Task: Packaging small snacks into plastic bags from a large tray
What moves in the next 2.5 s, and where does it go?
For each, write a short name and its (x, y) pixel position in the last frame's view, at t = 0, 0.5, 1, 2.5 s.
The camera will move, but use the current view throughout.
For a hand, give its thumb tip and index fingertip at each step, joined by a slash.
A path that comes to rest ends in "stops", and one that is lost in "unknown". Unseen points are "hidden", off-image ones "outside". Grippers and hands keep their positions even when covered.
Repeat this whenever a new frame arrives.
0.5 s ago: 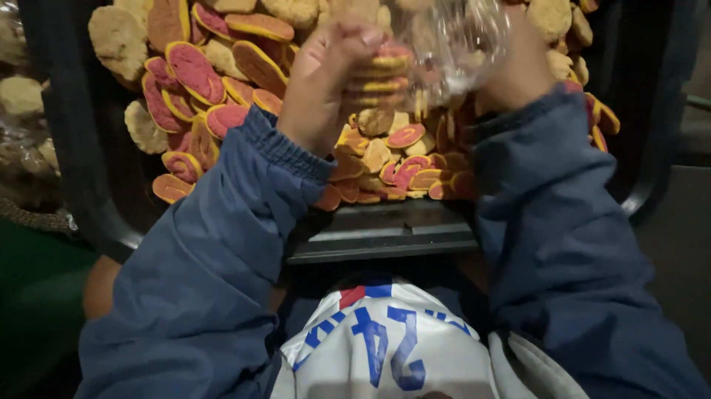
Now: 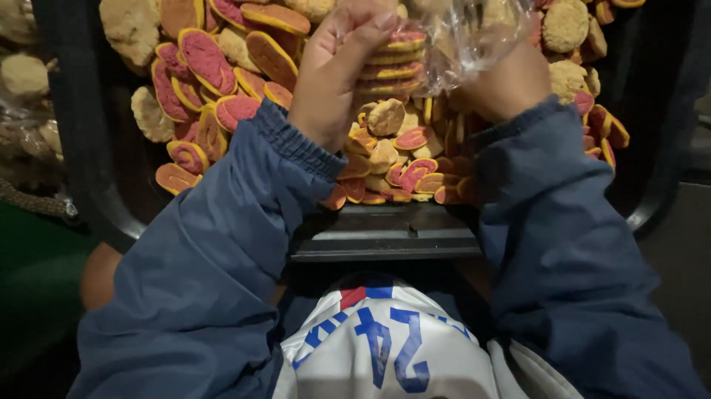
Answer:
clear plastic bag with stacked pink cookies: (433, 50) (437, 34) (454, 69) (436, 19)
pink and yellow oval cookie: hidden (490, 15) (444, 56) (397, 22)
left hand: (387, 28)/(386, 24) (391, 23)/(388, 29) (417, 37)/(430, 45) (383, 11)/(400, 2)
right hand: (448, 68)/(472, 45) (519, 36)/(511, 3) (464, 66)/(471, 42) (471, 30)/(491, 27)

